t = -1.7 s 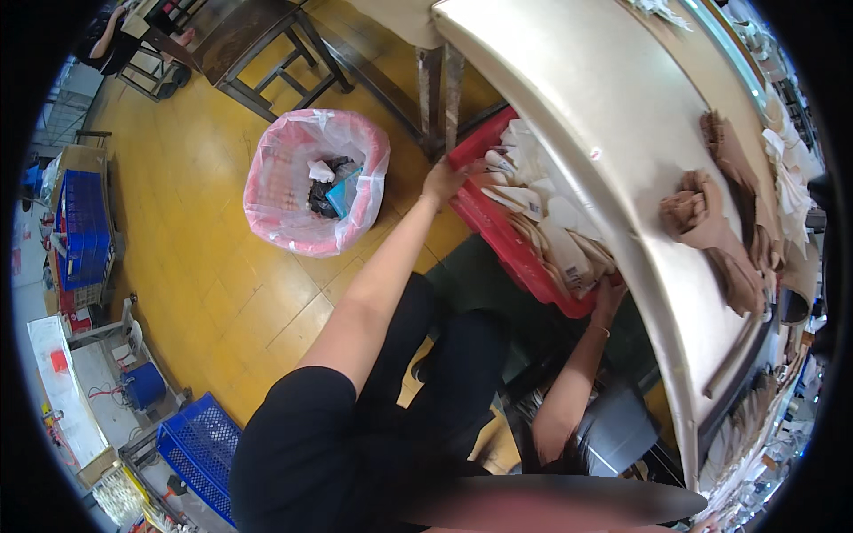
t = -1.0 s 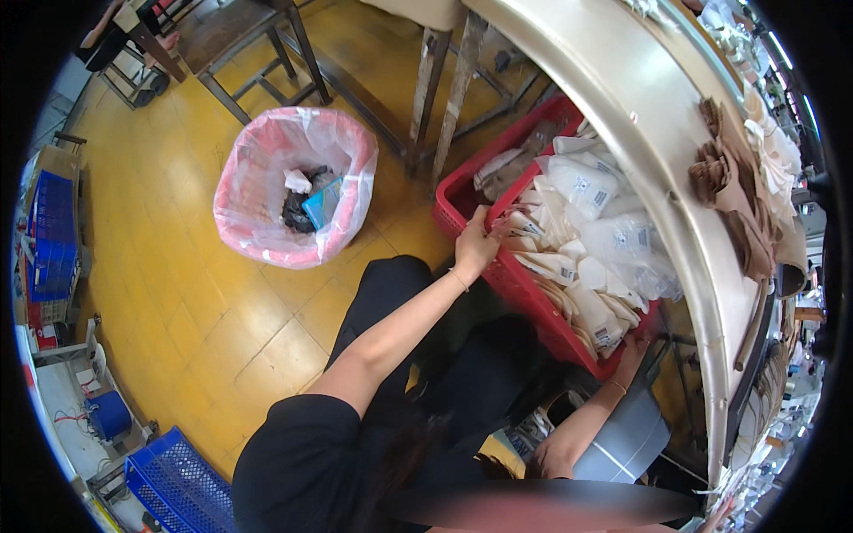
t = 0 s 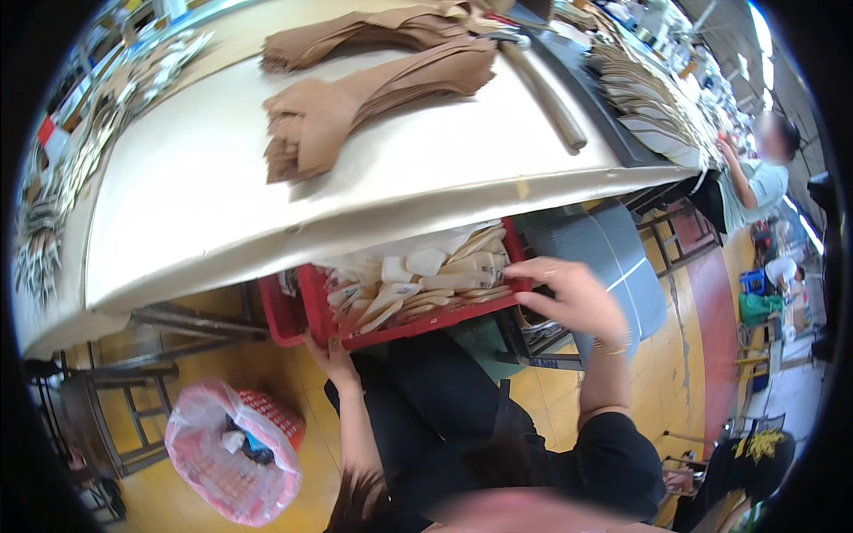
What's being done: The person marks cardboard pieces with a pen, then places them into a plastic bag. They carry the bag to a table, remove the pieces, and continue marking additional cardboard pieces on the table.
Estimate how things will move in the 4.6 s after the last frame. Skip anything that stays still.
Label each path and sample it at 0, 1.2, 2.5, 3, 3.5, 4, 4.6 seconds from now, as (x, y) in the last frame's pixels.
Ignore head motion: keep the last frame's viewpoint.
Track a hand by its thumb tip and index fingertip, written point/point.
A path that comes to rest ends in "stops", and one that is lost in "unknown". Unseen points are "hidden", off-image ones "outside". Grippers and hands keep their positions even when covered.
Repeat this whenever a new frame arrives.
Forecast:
red plastic crate of cream pieces: (411, 280) (413, 278) (350, 289) (407, 284) (419, 280) (412, 281) (356, 263)
small bundle of beige pieces: hidden (623, 45) (253, 235) hidden hidden hidden (254, 238)
large banded bundle of beige pieces: (646, 107) (646, 107) (646, 107) (646, 107) (640, 114) (667, 112) (435, 357)
left hand: (334, 336)/(312, 321) (332, 338)/(307, 323) (356, 325)/(333, 319) (344, 338)/(318, 328) (337, 339)/(313, 326) (340, 338)/(318, 324) (352, 329)/(338, 319)
right hand: (525, 304)/(520, 283) (618, 29)/(617, 16) (261, 282)/(236, 262) (581, 302)/(547, 226) (643, 138)/(591, 70) (667, 131)/(656, 80) (499, 357)/(505, 242)

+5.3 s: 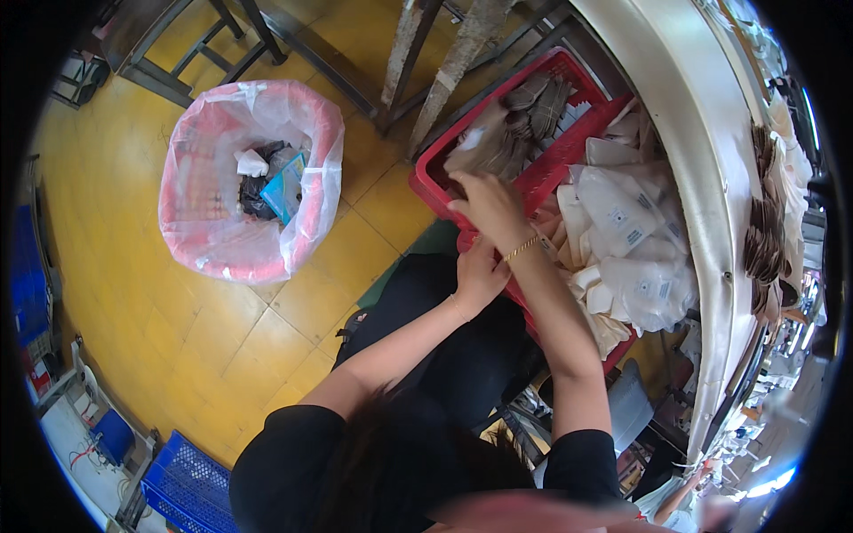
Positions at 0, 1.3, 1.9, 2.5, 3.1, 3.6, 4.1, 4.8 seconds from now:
red plastic crate of cream pieces: (590, 240) (547, 181) (539, 211) (530, 241) stops
thin stack of brown cardboard patterns: hidden hidden hidden (748, 365) (748, 365) (735, 336) (638, 504) (591, 512)
left hand: (508, 259)/(505, 229) (451, 130)/(446, 107) (398, 134)/(394, 115) (441, 441)/(423, 438) (731, 378)/(722, 376) (731, 327)/(724, 329) (632, 494)/(629, 489) (573, 512)/(568, 502)
right hand: (461, 196)/(457, 164) (593, 268)/(605, 264) (547, 272)/(557, 268) (435, 471)/(435, 456) outside outside outside outside

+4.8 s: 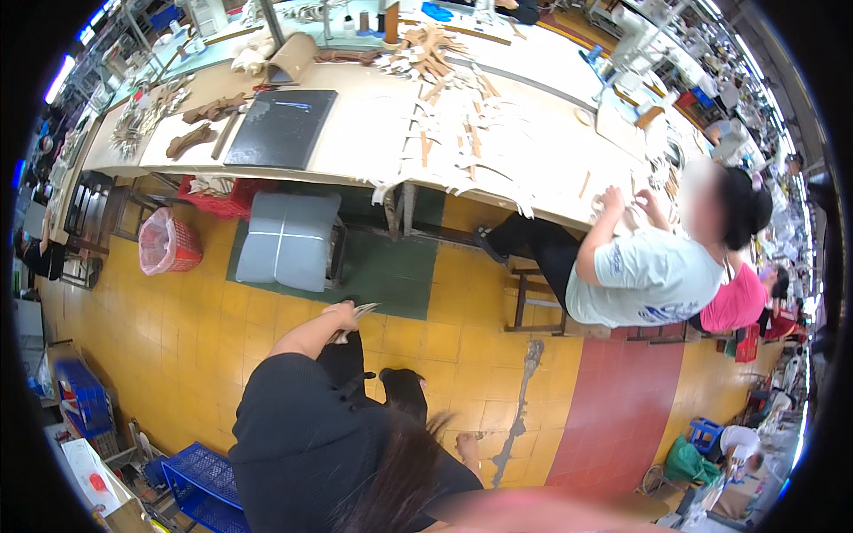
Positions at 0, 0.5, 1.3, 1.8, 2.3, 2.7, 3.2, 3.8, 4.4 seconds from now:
thin stack of brown cardboard patterns: (355, 316) (276, 347) hidden hidden (467, 327) (561, 353) (634, 417) (665, 377) hidden
blue ballpoint pen: (291, 105) (291, 105) (310, 204) hidden hidden hidden hidden hidden hidden
left hand: (355, 331)/(348, 323) (283, 355)/(277, 359) unknown
right hand: (456, 431)/(457, 435) (336, 177)/(333, 167) (324, 223)/(324, 218) (505, 505)/(501, 503) (425, 481)/(412, 482) (557, 474)/(556, 470) (566, 474)/(556, 477) (663, 433)/(661, 437) (698, 403)/(700, 402)

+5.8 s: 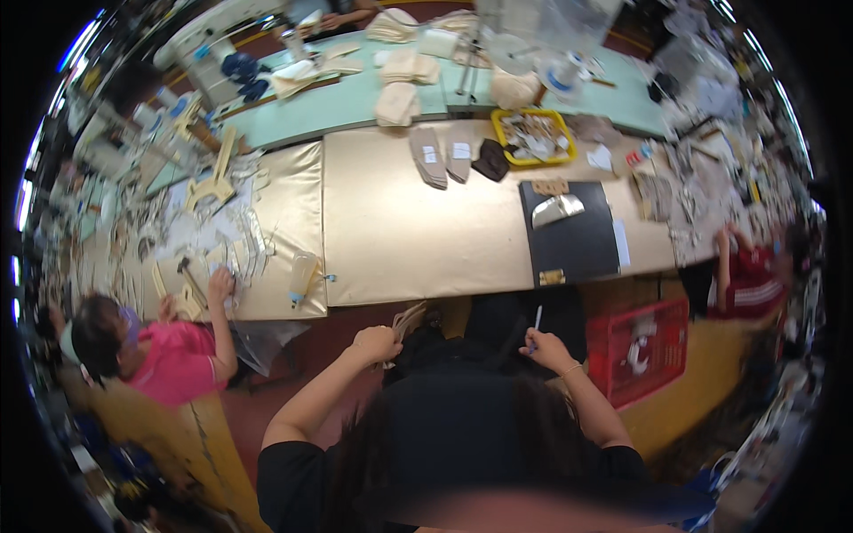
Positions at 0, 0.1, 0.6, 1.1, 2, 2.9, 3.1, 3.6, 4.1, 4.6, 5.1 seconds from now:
thin stack of brown cardboard patterns: (405, 326) (413, 302) (451, 217) stops
blue ballpoint pen: (537, 324) (557, 286) (606, 229) (594, 251) (598, 249) (589, 252) (587, 248) (600, 233) (602, 229) (592, 237) (583, 235)
small white paper slip: hidden hidden hidden hidden hidden hidden hidden hidden hidden (511, 335) (500, 255)
left hand: (399, 349)/(391, 346) (415, 327)/(409, 325) (498, 281)/(503, 287) (495, 354)/(479, 367) (500, 369)/(489, 370) (457, 349)/(454, 359) (464, 341)/(462, 353) (501, 335)/(503, 355) (511, 332)/(512, 351) (494, 320)/(513, 315) (472, 243)/(491, 233)
right hand: (521, 347)/(531, 342) (541, 312)/(551, 306) (588, 246)/(591, 236) (581, 262)/(586, 257) (583, 266)/(589, 262) (578, 263)/(582, 258) (577, 259)/(580, 255) (579, 250)/(590, 231) (592, 236)/(589, 226) (581, 246)/(579, 242) (581, 245)/(576, 240)

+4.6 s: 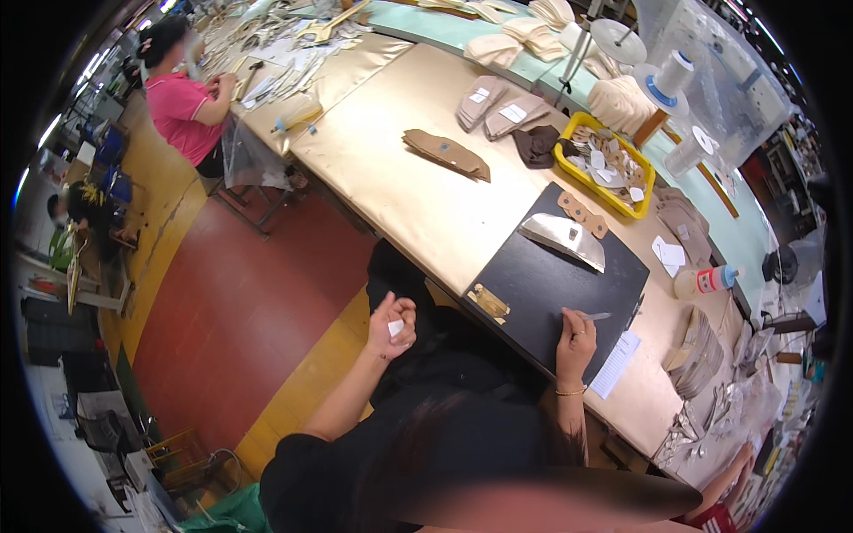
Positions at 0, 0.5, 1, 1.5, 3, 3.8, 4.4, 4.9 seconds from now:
blue ballpoint pen: (589, 317) (580, 306) (574, 314) (588, 314) (533, 290) (518, 297) (516, 297) (541, 266)
small white paper slip: (396, 328) (463, 232) (459, 223) (472, 225) stops
left hand: (395, 294)/(419, 312) (443, 189)/(473, 199) (432, 177)/(473, 186) (465, 194)/(485, 190) (471, 192)/(491, 197) (472, 194)/(487, 202) stops
right hand: (567, 316)/(568, 309) (569, 316)/(566, 303) (556, 327)/(569, 300) (586, 329)/(584, 302) (504, 275)/(505, 283) (498, 279)/(493, 274) (493, 281)/(495, 283) (499, 268)/(534, 240)

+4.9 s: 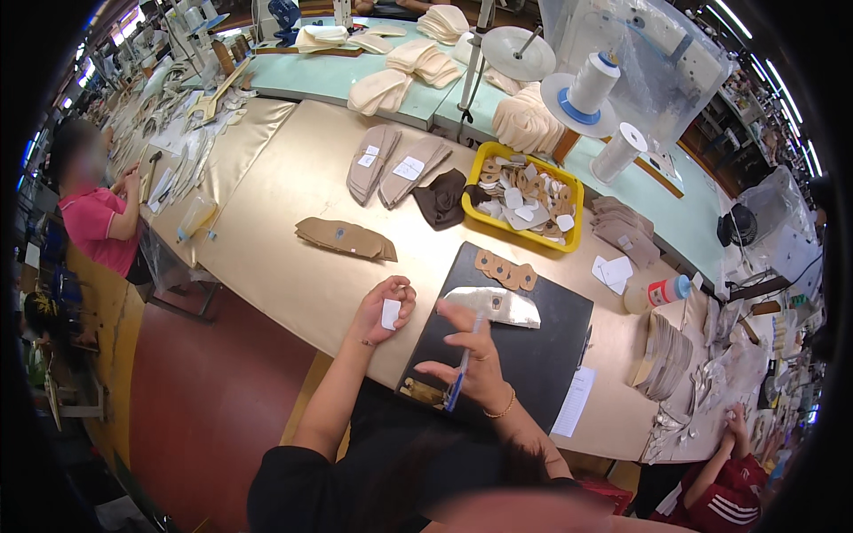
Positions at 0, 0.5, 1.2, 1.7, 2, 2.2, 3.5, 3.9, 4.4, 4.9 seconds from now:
blue ballpoint pen: (464, 360) (514, 322) (540, 311) (543, 299) (547, 295) (547, 290) (596, 310) (582, 304) (570, 302) (569, 301)
left hand: (388, 277)/(406, 282) (389, 276)/(406, 280) (387, 280)/(408, 280) (385, 277)/(408, 278) (385, 276)/(407, 277) (386, 277)/(407, 277) (394, 278)/(412, 276) (394, 280)/(414, 279) outside outside
right hand: (420, 369)/(449, 337) (461, 319)/(515, 300) (521, 290)/(543, 290) (531, 292)/(551, 280) (539, 289)/(561, 274) (536, 285)/(556, 269) (602, 284)/(586, 269) (568, 273)/(564, 269) stops

